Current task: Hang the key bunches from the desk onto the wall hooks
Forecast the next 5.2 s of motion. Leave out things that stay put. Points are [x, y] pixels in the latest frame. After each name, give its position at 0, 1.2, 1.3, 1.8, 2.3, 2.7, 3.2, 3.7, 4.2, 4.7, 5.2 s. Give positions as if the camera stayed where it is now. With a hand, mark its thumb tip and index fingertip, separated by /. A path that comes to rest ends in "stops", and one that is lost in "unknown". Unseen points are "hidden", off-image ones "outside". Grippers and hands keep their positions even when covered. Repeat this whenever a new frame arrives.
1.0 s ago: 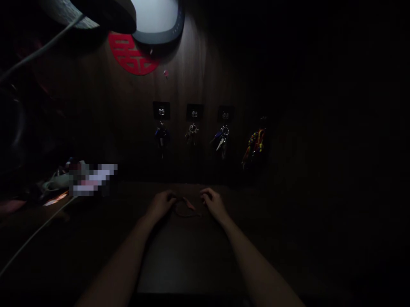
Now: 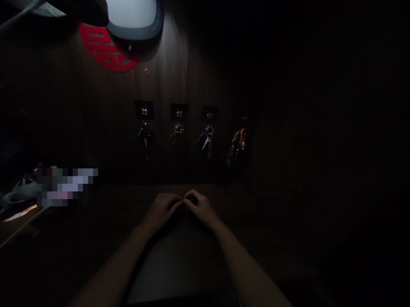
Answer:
key on reddish cord loop: [183, 203] [207, 206] [208, 201] [232, 150] [244, 133] [247, 142] [248, 132] [241, 138] [241, 141] [241, 143] hidden
left hand: [181, 203]/[183, 201] [174, 199]/[176, 197] [174, 199]/[177, 198] stops
right hand: [184, 200]/[184, 200] [202, 181]/[203, 181] [205, 179]/[206, 176] [230, 139]/[230, 134] [242, 124]/[246, 119] [247, 129]/[250, 125] [250, 120]/[251, 115] [245, 133]/[247, 132] [238, 129]/[244, 128] [236, 150]/[242, 148] [220, 184]/[220, 182]

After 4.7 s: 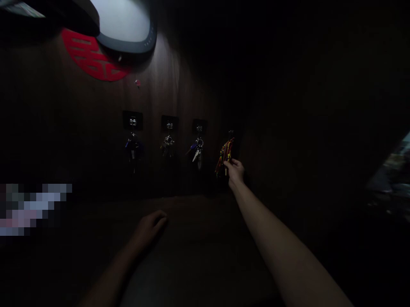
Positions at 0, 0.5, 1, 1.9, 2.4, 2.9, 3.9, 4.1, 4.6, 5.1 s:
left hand: [167, 218]/[169, 222] [166, 219]/[168, 222] [167, 222]/[169, 223] [164, 232]/[164, 237] [155, 203]/[156, 190] [159, 209]/[136, 185] [155, 205]/[139, 180] [154, 206]/[139, 180] [146, 201]/[152, 205] [136, 244]/[143, 240]
right hand: [224, 162]/[230, 160] [210, 196]/[210, 194] [186, 222]/[181, 222] [177, 237]/[174, 237] [203, 207]/[206, 192] [203, 206]/[218, 188] [211, 202]/[217, 178] [211, 201]/[217, 178] [191, 208]/[192, 211] [185, 217]/[188, 223]

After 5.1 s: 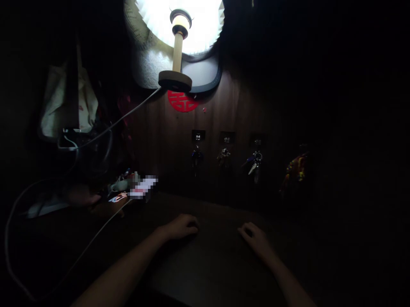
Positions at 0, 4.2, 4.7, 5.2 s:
left hand: [196, 232]/[200, 232] [207, 149]/[197, 146] unknown
right hand: [238, 228]/[241, 236] [239, 224]/[240, 232] [238, 220]/[241, 229] [215, 151]/[207, 141]

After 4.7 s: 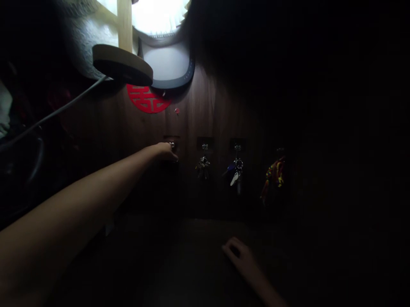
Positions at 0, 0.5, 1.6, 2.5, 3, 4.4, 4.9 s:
dark blue key bunch: [172, 166] [170, 166] [156, 172] [135, 251] hidden hidden hidden
metal key bunch with yellow tag: [203, 166] [203, 166] [203, 166] [203, 166] [203, 166] [202, 159] [187, 217]
right hand: [223, 244]/[227, 254] [190, 162]/[181, 150] [178, 161]/[171, 149] [204, 218]/[184, 201] [227, 222]/[211, 206] [219, 161]/[207, 151] [222, 170]/[208, 153]

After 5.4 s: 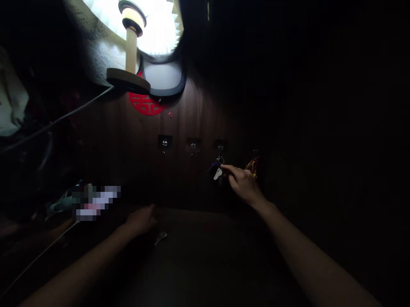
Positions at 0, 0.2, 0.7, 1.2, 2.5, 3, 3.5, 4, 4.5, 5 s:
key bunch with gray fob: [218, 169] [218, 169] [222, 171] [220, 172] [168, 229] stops
key bunch with yellow-orange cords: [253, 168] [253, 168] [253, 168] [253, 168] [253, 168] [257, 170] [255, 170] [232, 201] [191, 232] [184, 223]
left hand: [156, 221]/[157, 209] [195, 187]/[194, 176] [229, 169]/[224, 167] [228, 168]/[226, 167] [219, 194]/[215, 186] [266, 172]/[261, 176] [263, 173]/[259, 174] [240, 206]/[236, 202] [183, 235]/[186, 226] [151, 233]/[152, 223]
right hand: [231, 175]/[220, 166] [235, 173]/[227, 165] [231, 173]/[221, 166] [236, 161]/[224, 151] [258, 178]/[257, 169] [268, 181]/[259, 178] [263, 165]/[256, 154] [263, 173]/[256, 158] [218, 218]/[213, 201] [180, 234]/[177, 224]

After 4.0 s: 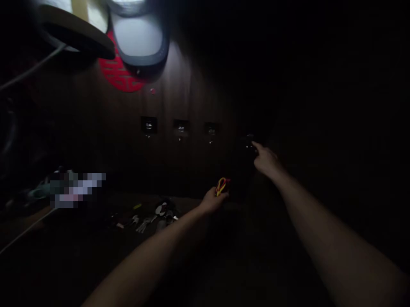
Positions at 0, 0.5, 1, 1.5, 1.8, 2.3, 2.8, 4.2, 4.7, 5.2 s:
key bunch with gray fob: [163, 212] [163, 212] [163, 212] [163, 212] [163, 212] [163, 212] [163, 212] [163, 212] [163, 212] [153, 221]
key bunch with yellow-orange cords: [221, 188] [171, 221] [167, 211] [162, 215] [168, 223] [168, 223] [168, 223] [165, 216] [180, 216] [185, 228]
left hand: [228, 193]/[224, 190] [166, 222]/[171, 214] [134, 220]/[136, 210] [126, 206]/[128, 195] [111, 221]/[109, 209] [124, 199]/[130, 196] [132, 213]/[132, 223] [123, 202]/[128, 198] [131, 215]/[139, 203] [146, 218]/[148, 223]
right hand: [256, 160]/[250, 143] [203, 206]/[200, 189] [164, 221]/[163, 210] [163, 222]/[158, 210] [179, 212]/[175, 206] [185, 212]/[184, 209] [179, 212]/[180, 217] [159, 233]/[158, 218] [174, 228]/[171, 217] [190, 218]/[187, 219]

